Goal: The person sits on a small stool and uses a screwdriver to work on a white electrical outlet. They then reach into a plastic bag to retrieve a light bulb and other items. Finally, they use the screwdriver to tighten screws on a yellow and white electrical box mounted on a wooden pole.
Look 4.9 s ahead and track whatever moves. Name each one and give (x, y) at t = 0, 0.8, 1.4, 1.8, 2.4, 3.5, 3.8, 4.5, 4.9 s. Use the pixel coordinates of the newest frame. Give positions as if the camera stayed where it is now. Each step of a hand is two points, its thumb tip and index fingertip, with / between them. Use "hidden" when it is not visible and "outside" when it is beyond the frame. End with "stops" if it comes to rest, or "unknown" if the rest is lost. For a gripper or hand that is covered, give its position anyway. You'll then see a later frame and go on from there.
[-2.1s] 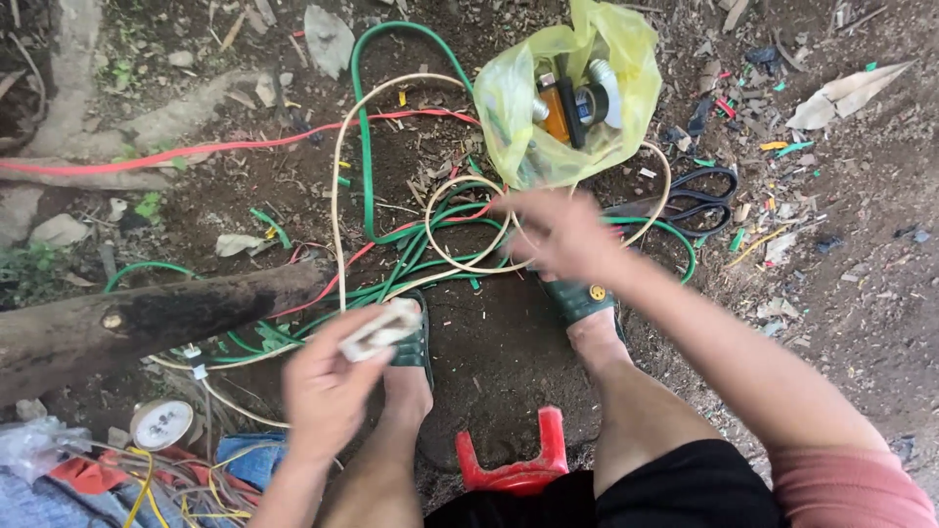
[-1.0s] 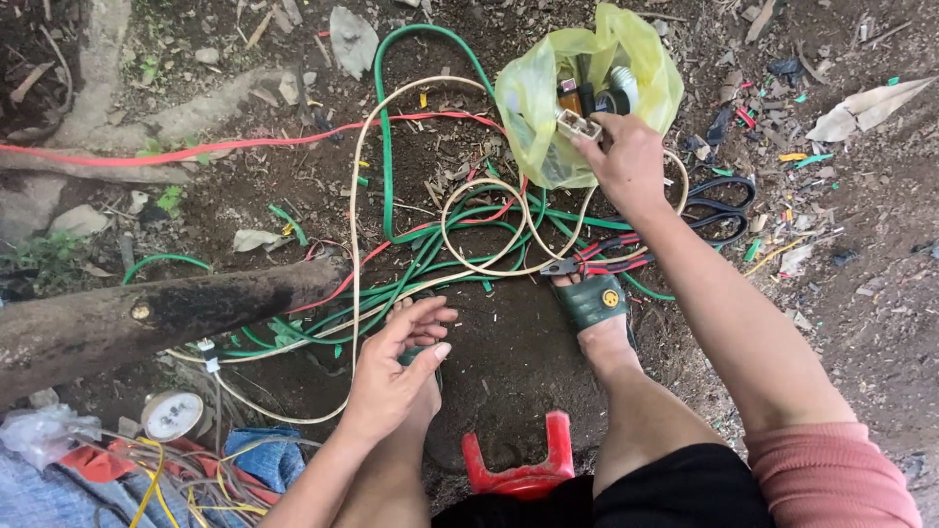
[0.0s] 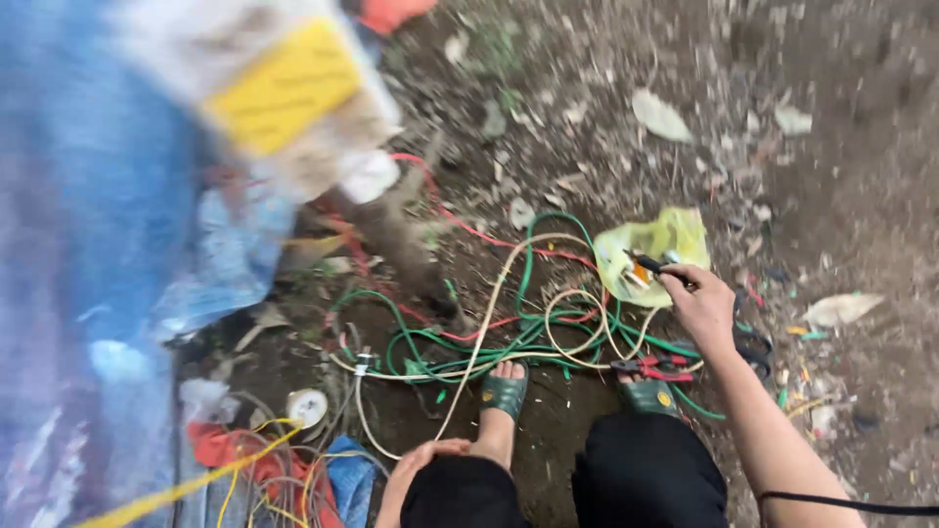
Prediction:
black screwdriver: (656, 268) (486, 174) (364, 239) (278, 232) (276, 260) (287, 215) (291, 205) (322, 207) (312, 198)
right hand: (665, 275)/(661, 270) (499, 168)/(497, 155) (382, 259)/(370, 239) (302, 262)/(282, 241) (292, 320)/(276, 304) (290, 268)/(268, 204) (329, 261)/(276, 221) (337, 263)/(323, 191) (331, 242)/(322, 213)

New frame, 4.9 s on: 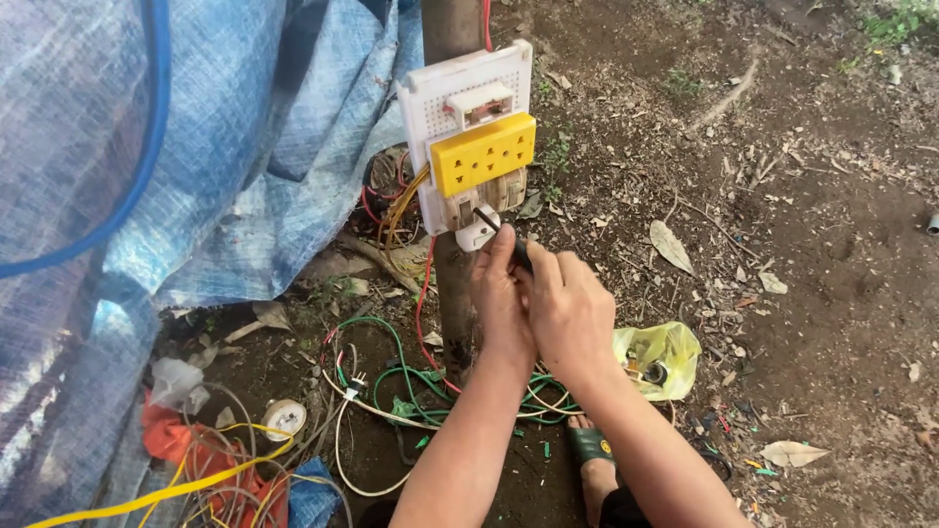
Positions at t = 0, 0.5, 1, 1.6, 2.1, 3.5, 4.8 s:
left hand: (509, 230)/(510, 242) (499, 225)/(513, 213) (506, 226)/(517, 218) (510, 226)/(521, 212) (509, 229)/(514, 213) (515, 227)/(508, 221) (505, 229)/(508, 212)
right hand: (522, 269)/(532, 250) (527, 260)/(526, 247) (530, 258)/(531, 249) (538, 258)/(543, 253) (536, 262)/(541, 263) (532, 262)/(539, 255) (503, 276)/(533, 256)

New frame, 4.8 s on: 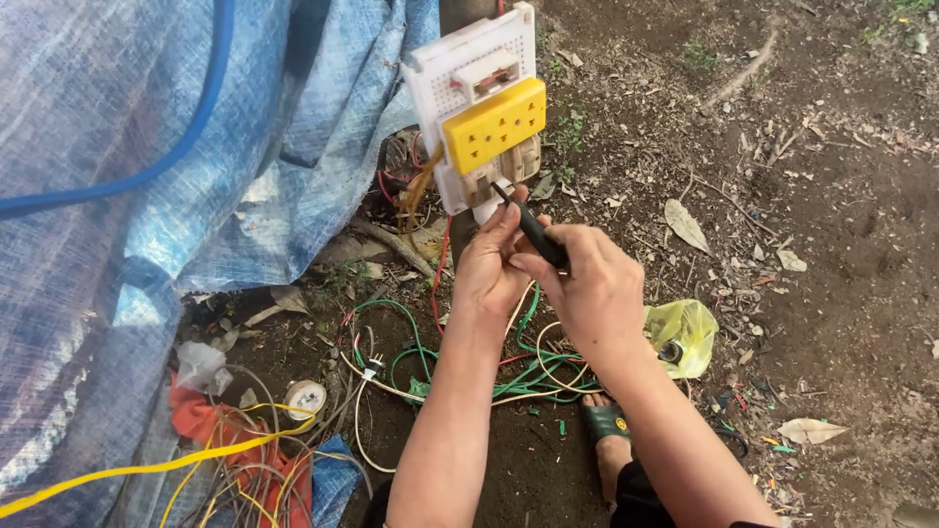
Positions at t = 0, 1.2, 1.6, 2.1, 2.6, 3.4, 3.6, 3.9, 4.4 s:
black screwdriver: (534, 230) (546, 222) (542, 224) (541, 224) (544, 229) (538, 226) (566, 222) (548, 233) (518, 233)
left hand: (517, 209)/(520, 192) (523, 209)/(526, 191) (527, 215)/(525, 208) (525, 214)/(523, 197) (525, 218)/(511, 202) (496, 227)/(480, 224) (487, 231)/(428, 225) (488, 222)/(437, 196) (502, 234)/(450, 191)
right hand: (516, 256)/(547, 234) (540, 242)/(559, 217) (538, 245)/(559, 224) (543, 248)/(560, 227) (543, 254)/(554, 220) (547, 243)/(551, 221) (574, 236)/(577, 217) (558, 246)/(562, 230) (528, 252)/(531, 231)

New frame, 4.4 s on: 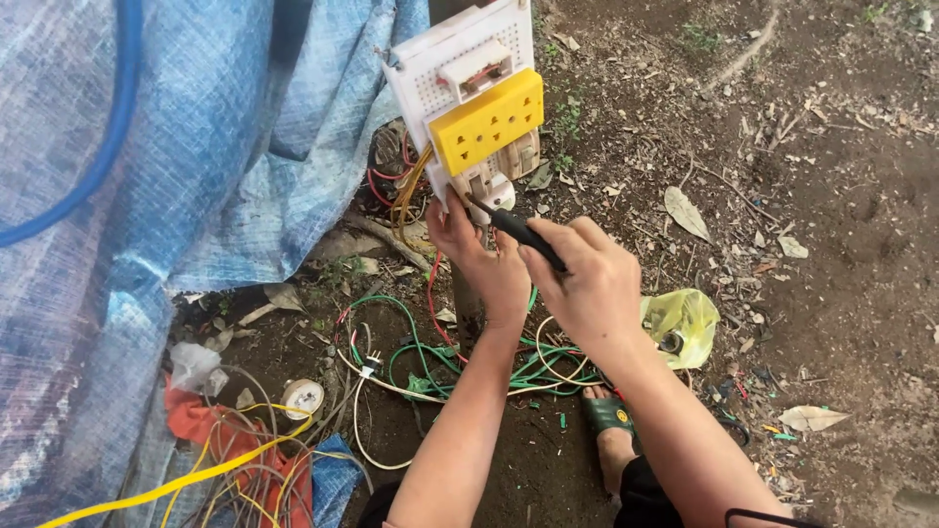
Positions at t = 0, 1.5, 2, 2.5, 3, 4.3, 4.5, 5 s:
left hand: (501, 228)/(446, 185) (484, 212)/(434, 174) (494, 204)/(524, 209) (494, 203)/(520, 190) (508, 207)/(516, 207) (507, 210)/(515, 200) (505, 210)/(516, 205) (510, 215)/(508, 210)
right hand: (529, 248)/(531, 226) (527, 234)/(555, 231) (516, 235)/(542, 228) (532, 236)/(542, 221) (530, 245)/(546, 237) (533, 280)/(547, 254) (541, 271)/(543, 248) (527, 272)/(535, 246)

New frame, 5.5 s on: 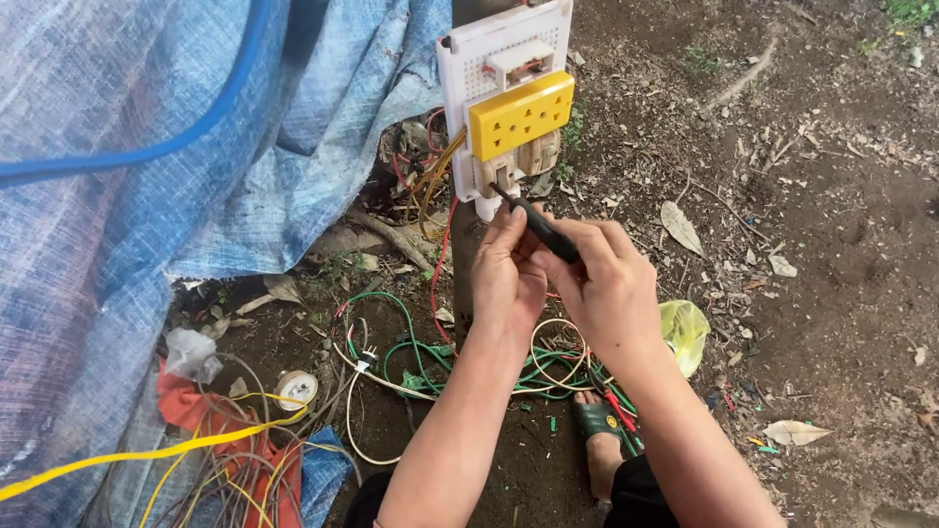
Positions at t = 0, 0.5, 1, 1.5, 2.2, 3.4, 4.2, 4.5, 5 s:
black screwdriver: (540, 226) (532, 224) (554, 227) (558, 224) (574, 224) (551, 213) (550, 212) (555, 216) (559, 211)
left hand: (522, 212)/(515, 204) (519, 217)/(512, 200) (555, 214)/(543, 194) (483, 207)/(451, 192) (472, 201)/(460, 183) (461, 196)/(451, 187) (525, 210)/(543, 212) (545, 208)/(548, 193) (545, 212)/(532, 186)
right hand: (541, 255)/(552, 230) (544, 253)/(544, 239) (563, 265)/(561, 251) (575, 258)/(567, 244) (584, 234)/(586, 227) (552, 245)/(557, 225) (582, 238)/(555, 245) (575, 238)/(588, 225) (578, 231)/(592, 218)

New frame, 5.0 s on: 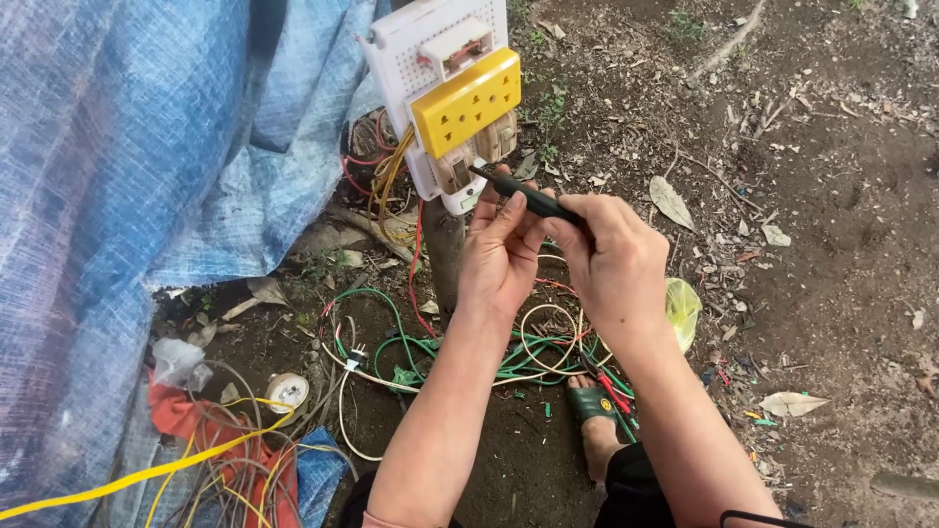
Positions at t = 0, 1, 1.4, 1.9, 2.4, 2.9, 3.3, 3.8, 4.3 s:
black screwdriver: (531, 198) (526, 202) (526, 203) (519, 214) (514, 214) (506, 216) stops
left hand: (519, 199)/(505, 171) (508, 198)/(503, 178) (508, 195)/(503, 172) (506, 202)/(497, 188) (500, 201)/(488, 188) (484, 196)/(487, 181) (478, 196)/(483, 181) (469, 200)/(470, 199) (472, 201)/(470, 190)
right hand: (549, 218)/(563, 204) (545, 229)/(546, 210) (550, 226)/(549, 211) (548, 241)/(545, 220) (536, 241)/(536, 221) (522, 241)/(529, 222) (517, 240)/(518, 226) (510, 252)/(511, 226) (512, 252)/(514, 227)

